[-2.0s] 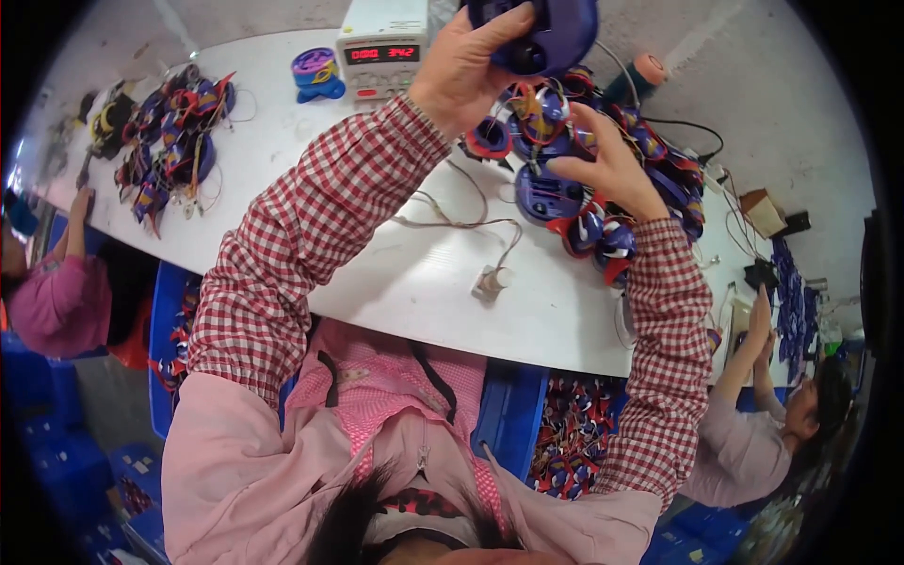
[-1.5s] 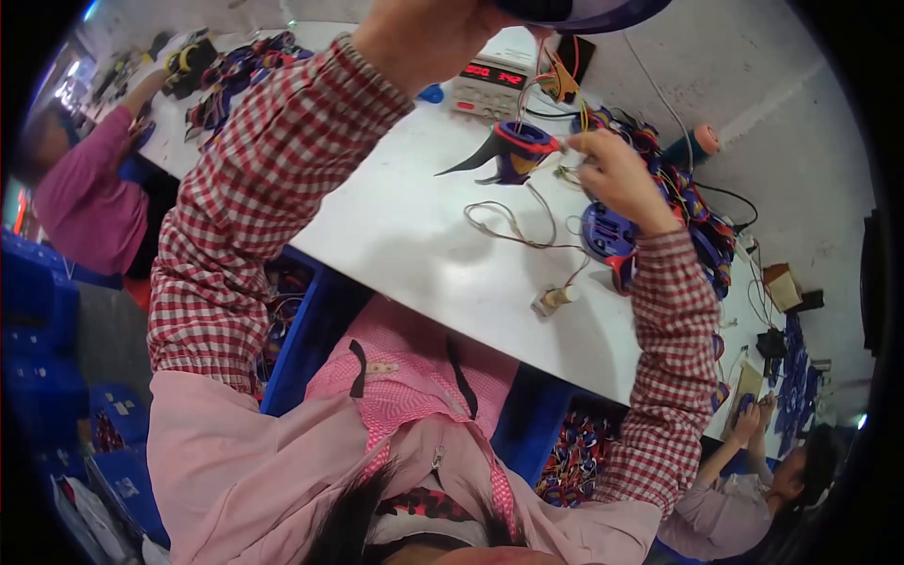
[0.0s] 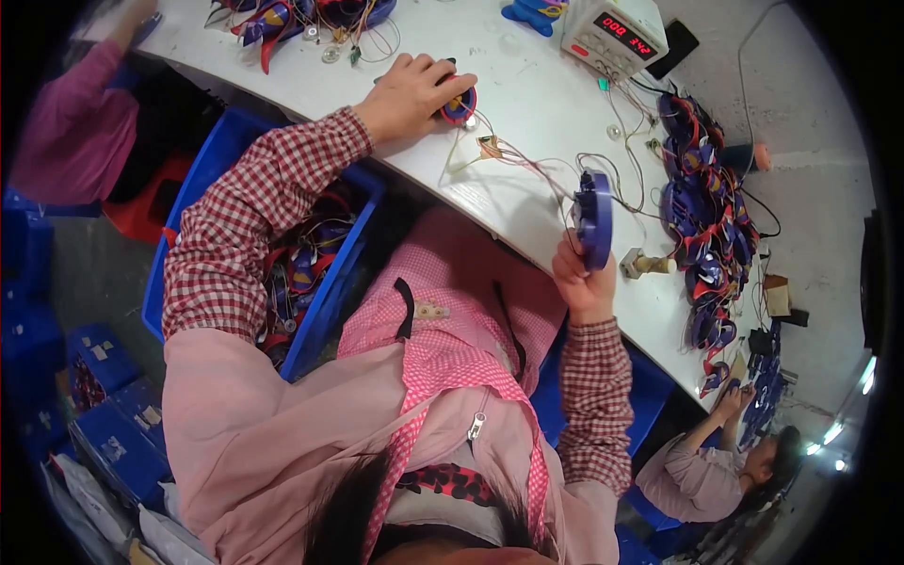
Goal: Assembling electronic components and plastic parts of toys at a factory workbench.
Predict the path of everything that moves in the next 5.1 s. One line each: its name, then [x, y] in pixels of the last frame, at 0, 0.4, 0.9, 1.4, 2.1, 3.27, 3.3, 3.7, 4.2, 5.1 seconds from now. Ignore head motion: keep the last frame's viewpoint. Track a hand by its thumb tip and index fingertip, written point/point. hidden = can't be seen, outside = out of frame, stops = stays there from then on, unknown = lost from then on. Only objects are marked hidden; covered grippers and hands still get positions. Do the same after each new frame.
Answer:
round purple toy base: [596, 220] [588, 219] [634, 250] [587, 219] [573, 217] [573, 235] [572, 233] [589, 227] stops
purple horned toy head with red collar: [455, 99] [449, 99] [440, 83] [425, 57] stops
wired test plug with wooden handle: [644, 263] [644, 263] [644, 263] [644, 263] [644, 263] [598, 229] stops
wire harness with small circuit boards: [492, 148] [470, 165] [475, 145] [488, 131] [488, 131] [488, 131] [488, 131] [488, 131] [470, 125] [456, 133]
left hand: [450, 117]/[474, 80] [547, 212]/[554, 193] [485, 163]/[488, 155] [540, 223]/[554, 186] [568, 175]/[566, 172] [582, 191]/[573, 184] [582, 191]/[573, 183] [475, 90]/[473, 72] [432, 123]/[425, 110] [434, 130]/[424, 125]
right hand: [595, 225]/[569, 217] [574, 224]/[555, 205] [619, 243]/[601, 220] [588, 244]/[578, 242] [653, 278]/[676, 274] [583, 226]/[594, 222] [582, 224]/[593, 221] [589, 234]/[603, 225] [508, 160]/[522, 142] [475, 103]/[487, 104]

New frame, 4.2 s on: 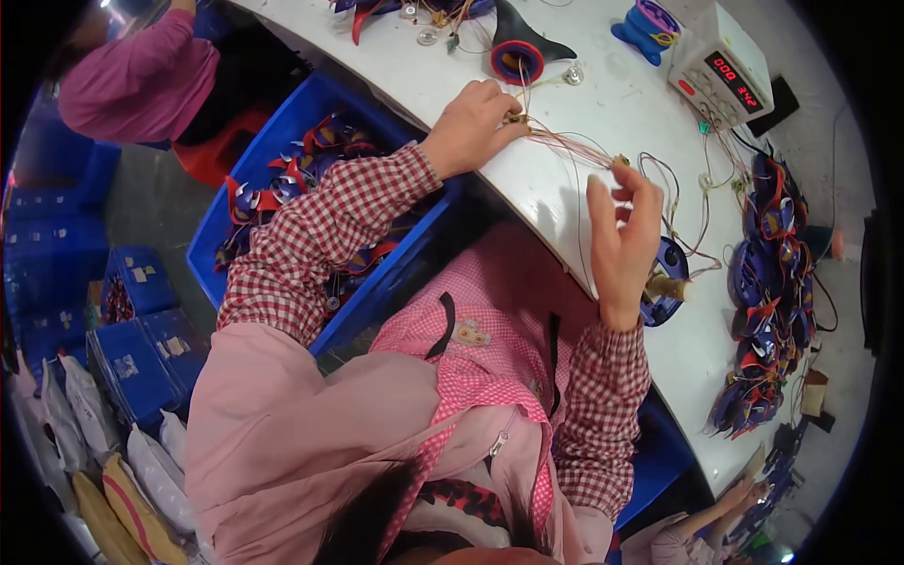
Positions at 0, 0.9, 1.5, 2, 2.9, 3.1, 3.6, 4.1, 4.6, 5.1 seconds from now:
purple horned toy head with red collar: [520, 48] [520, 48] [520, 48] [522, 60] [552, 59] [553, 65] stops
wire harness with small circuit boards: [562, 140] [546, 145] [554, 156] [535, 158] [538, 175] [535, 170] [529, 152] [541, 152] [538, 151] [536, 159]
left hand: [522, 128]/[517, 113] [522, 137]/[513, 128] [514, 121]/[505, 103] [538, 47]/[494, 31] [558, 97]/[560, 80] [524, 90]/[529, 71] [492, 118]/[492, 102] [503, 113]/[499, 104] [502, 114]/[500, 93] [557, 218]/[555, 196]
right hand: [595, 187]/[614, 170] [570, 118]/[582, 122] [614, 178]/[619, 165] [586, 196]/[597, 191] [564, 205]/[573, 199] [580, 171]/[590, 161] [581, 134]/[591, 126] [590, 153]/[593, 151] [606, 190]/[611, 178] [585, 195]/[596, 189]

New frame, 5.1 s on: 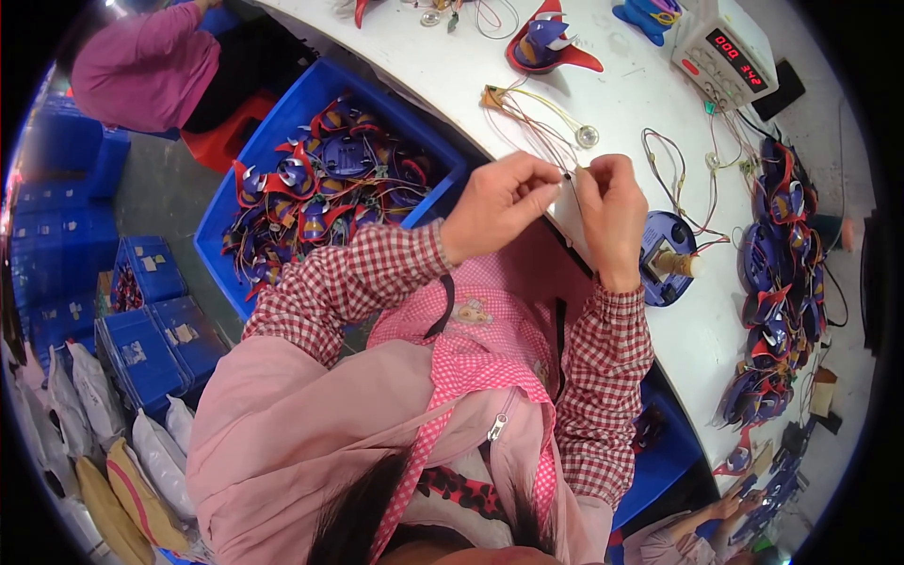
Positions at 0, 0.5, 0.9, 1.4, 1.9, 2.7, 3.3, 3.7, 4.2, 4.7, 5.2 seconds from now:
round purple toy base: [664, 258] [664, 258] [664, 258] [664, 258] [660, 256] [674, 271] [674, 271] [674, 271] [674, 271] [479, 58] outside
purple horned toy head with red collar: [544, 42] [544, 42] [544, 42] [544, 42] [544, 42] [544, 42] [544, 42] [567, 51] [676, 214] [683, 264] outside
wired test plug with wooden handle: [674, 263] [674, 263] [674, 263] [674, 263] [681, 259] [730, 312] [724, 305] stops
wire harness with small circuit boards: [534, 133] [535, 127] [538, 131] [524, 124] [532, 139] [532, 139] [532, 139] [531, 93] [630, 275] [599, 301] [265, 41]
left hand: [556, 189]/[553, 168] [575, 161]/[568, 185] [574, 169]/[564, 194] [573, 152]/[574, 162] [636, 291]/[673, 212] [649, 302]/[684, 228] [539, 76]/[507, 15] [563, 81]/[549, 39] [648, 252]/[676, 198] [647, 290]/[677, 213] outside
right hand: [585, 169]/[597, 163] [597, 193]/[603, 184] [585, 205]/[588, 197] [590, 257]/[608, 244] [660, 249]/[676, 246] [730, 305]/[733, 308] [594, 242]/[627, 190] [512, 119]/[530, 101] [703, 280]/[717, 268] [693, 273]/[721, 262] [564, 182]/[583, 146]

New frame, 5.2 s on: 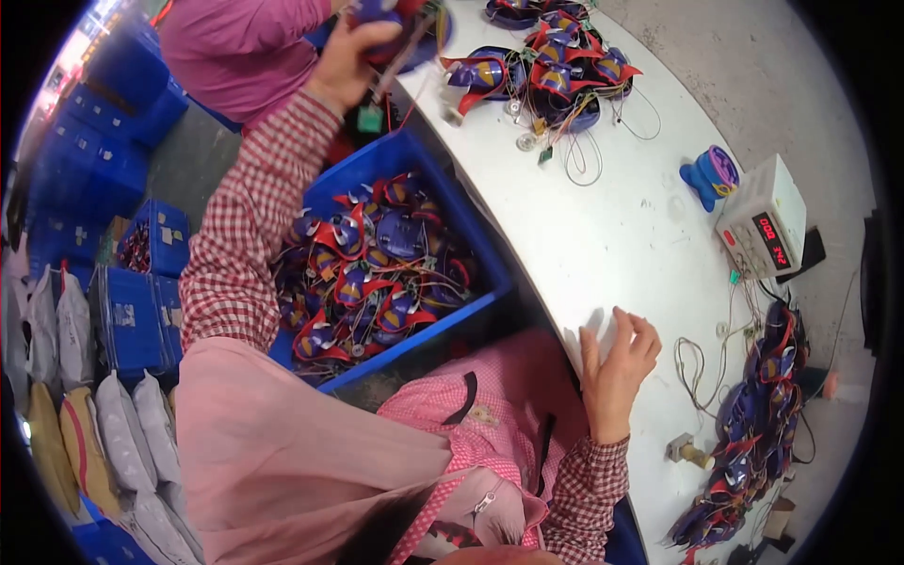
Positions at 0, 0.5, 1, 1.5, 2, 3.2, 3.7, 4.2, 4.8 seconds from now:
round purple toy base: [421, 37] [440, 32] hidden hidden hidden hidden hidden hidden hidden
purple horned toy head with red collar: [384, 25] [432, 22] hidden hidden hidden hidden hidden hidden hidden
wired test plug with wooden handle: [689, 452] [689, 452] [689, 452] [689, 452] [689, 452] [689, 452] [689, 452] [688, 451] [680, 390]
round purple toy base: [736, 410] [736, 410] [736, 410] [736, 410] [736, 410] [661, 388] [662, 372] [660, 368] [653, 379]
purple horned toy head with red collar: hidden hidden [781, 369] [782, 355] [780, 345] [672, 285] [647, 245] [649, 255] [649, 255]
wire harness with small circuit boards: hidden hidden hidden hidden hidden [576, 342] [575, 324] [586, 289] [586, 289]
left hand: [382, 27]/[387, 0] [435, 22]/[434, 12] [486, 39]/[477, 28] [763, 371]/[768, 325] [767, 364]/[766, 318] [659, 310]/[663, 251] [637, 273]/[633, 224] [675, 342]/[678, 317] [652, 350]/[664, 333]
right hand: [598, 335]/[623, 310] [550, 327]/[587, 304] [552, 313]/[585, 295] [773, 418]/[769, 412] [755, 377]/[759, 386] [680, 400]/[677, 389] [657, 427]/[671, 416] [694, 447]/[694, 445] [675, 390]/[691, 382]

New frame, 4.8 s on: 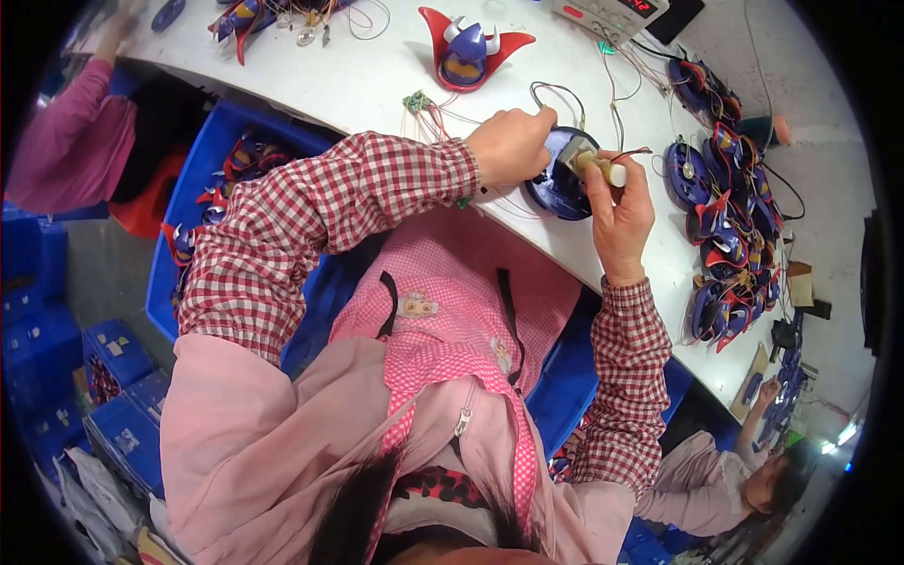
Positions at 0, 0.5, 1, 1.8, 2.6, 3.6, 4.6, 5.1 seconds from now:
wired test plug with wooden handle: [593, 164] [576, 182] [585, 175] stops
wire harness with small circuit boards: [428, 121] [428, 121] [428, 121] [447, 148] [434, 139] [441, 172] [457, 134] [456, 131]
left hand: [542, 146]/[547, 124] [543, 148]/[549, 128] [471, 149]/[463, 129] [425, 196]/[444, 196] [447, 210]/[455, 205] [436, 205]/[444, 201] [416, 204]/[425, 196] [445, 188]/[455, 185]
right hand: [590, 170]/[603, 153] [571, 185]/[582, 171] [606, 199]/[623, 180] [484, 195]/[478, 174] [412, 117]/[426, 86] [423, 104]/[429, 98] [534, 146]/[517, 125] [522, 126]/[514, 120]

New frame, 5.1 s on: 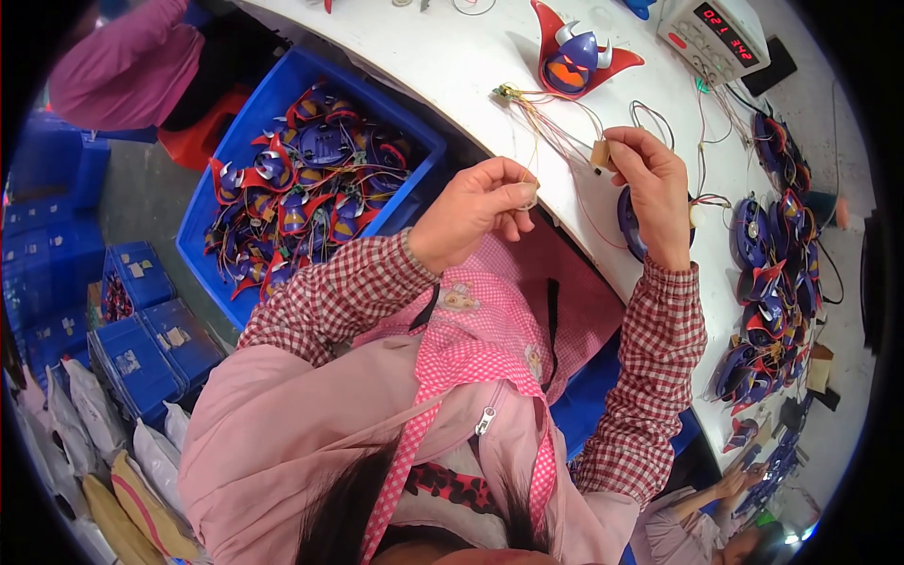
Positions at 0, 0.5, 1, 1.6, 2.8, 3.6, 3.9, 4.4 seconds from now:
wired test plug with wooden handle: [669, 212] [669, 212] [669, 212] [669, 212] [669, 212] [678, 209] [674, 215] [726, 265]
wire harness with small circuit boards: [548, 130] [534, 137] [520, 144] [520, 142] [526, 139] [553, 120] stops
left hand: [529, 187]/[537, 185] [543, 181]/[543, 191] [534, 190]/[531, 201] [532, 185]/[531, 197] [538, 184]/[539, 198] [620, 243]/[658, 163] [622, 256]/[668, 172] [624, 248]/[664, 173]
right hand: [617, 143]/[610, 135] [572, 176]/[563, 163] [546, 210]/[554, 196] [543, 208]/[553, 198] [548, 206]/[555, 196] [661, 204]/[680, 199] [655, 208]/[669, 206] [728, 252]/[728, 252]

